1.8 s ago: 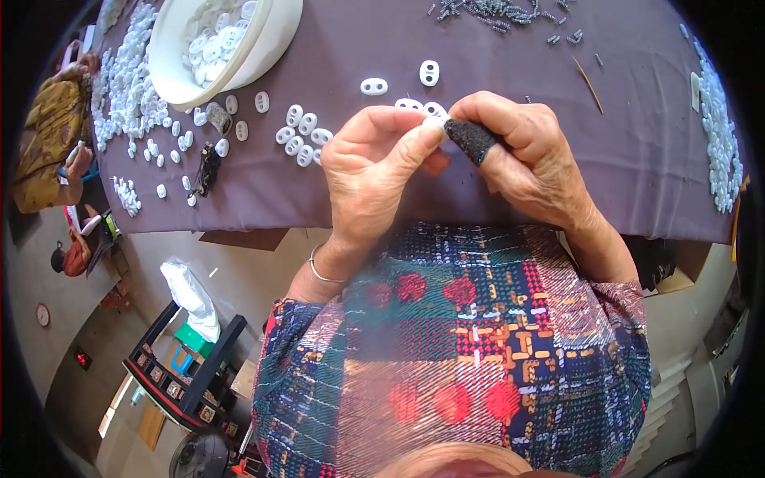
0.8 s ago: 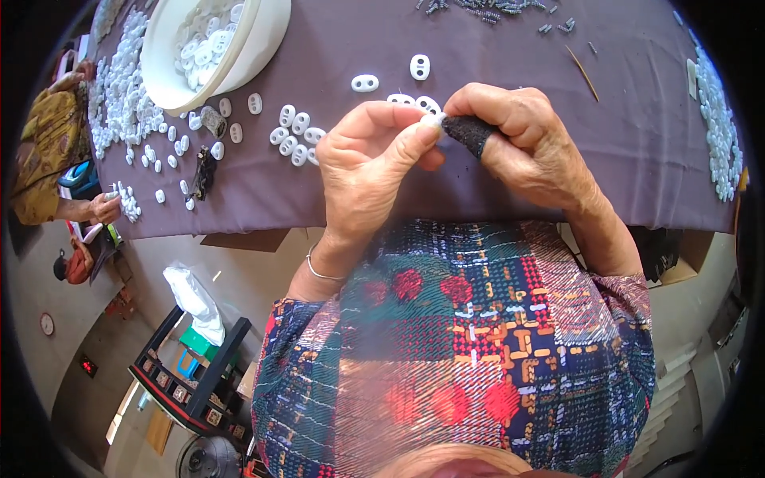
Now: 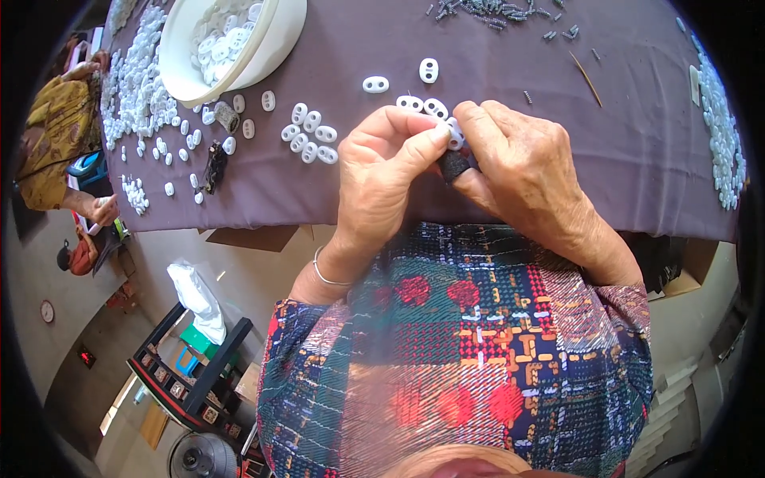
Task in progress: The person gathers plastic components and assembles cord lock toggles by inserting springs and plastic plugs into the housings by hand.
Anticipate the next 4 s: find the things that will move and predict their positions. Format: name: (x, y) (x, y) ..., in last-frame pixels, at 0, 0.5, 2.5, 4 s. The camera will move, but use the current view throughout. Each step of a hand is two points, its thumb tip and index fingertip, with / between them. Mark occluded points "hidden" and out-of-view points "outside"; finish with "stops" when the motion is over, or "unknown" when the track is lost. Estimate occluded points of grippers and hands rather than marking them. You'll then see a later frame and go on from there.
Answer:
white oval cord lock housing: (454, 133) (452, 138) (420, 136) hidden
left hand: (436, 132)/(436, 127) (439, 137)/(443, 131) (393, 132)/(394, 124) (396, 146)/(387, 138)
right hand: (460, 153)/(469, 124) (460, 157)/(467, 138) (467, 159)/(450, 110) (477, 152)/(454, 122)

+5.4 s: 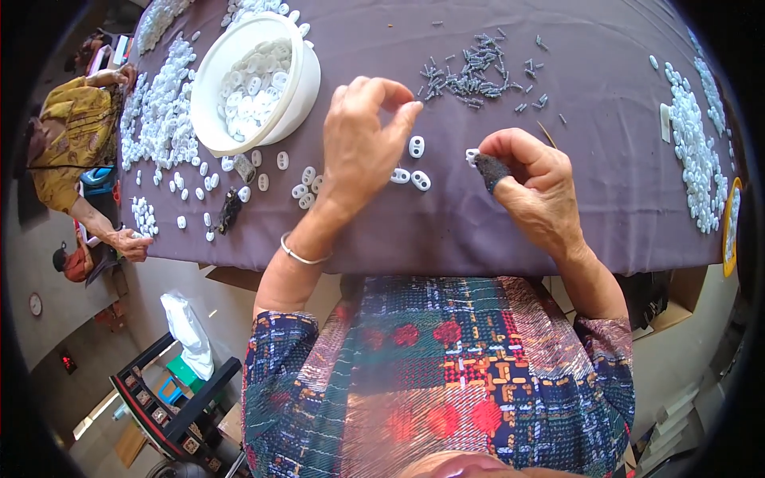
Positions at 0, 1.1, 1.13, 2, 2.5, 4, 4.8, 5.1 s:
small white plastic plug: (472, 155) (448, 201) (447, 201) (439, 202) (437, 200) (445, 195) (456, 186) (461, 180)
small metal spring: hidden (428, 204) (429, 205) (434, 206) (432, 203) (434, 202) (444, 190) (448, 183)
left hand: (410, 108)/(401, 100) (423, 211)/(413, 187) (423, 212)/(414, 188) (429, 212)/(422, 189) (426, 207)/(417, 180) (441, 225)/(433, 199) (406, 196)/(387, 182) (420, 190)/(411, 168)
right hand: (491, 176)/(482, 160) (474, 210)/(463, 197) (473, 210)/(462, 197) (469, 210)/(456, 198) (456, 203)/(447, 199) (458, 198)/(452, 201) (468, 193)/(459, 195) (473, 186)/(466, 186)

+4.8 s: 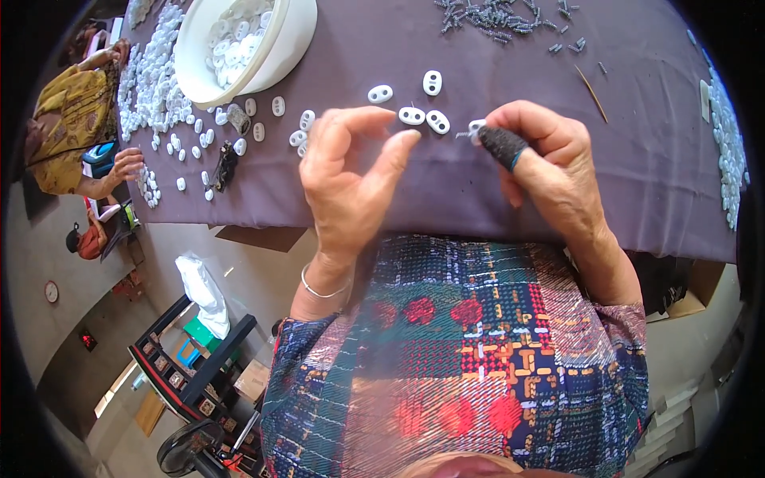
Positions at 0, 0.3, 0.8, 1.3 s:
white oval cord lock housing: (438, 121) (438, 121) (444, 135) (415, 149)
left hand: (417, 141)/(394, 125) (435, 135)/(424, 110) (441, 146)/(439, 128) (412, 158)/(407, 144)
right hand: (490, 140)/(480, 141) (497, 131)/(489, 132) (507, 140)/(492, 128) (498, 143)/(486, 132)

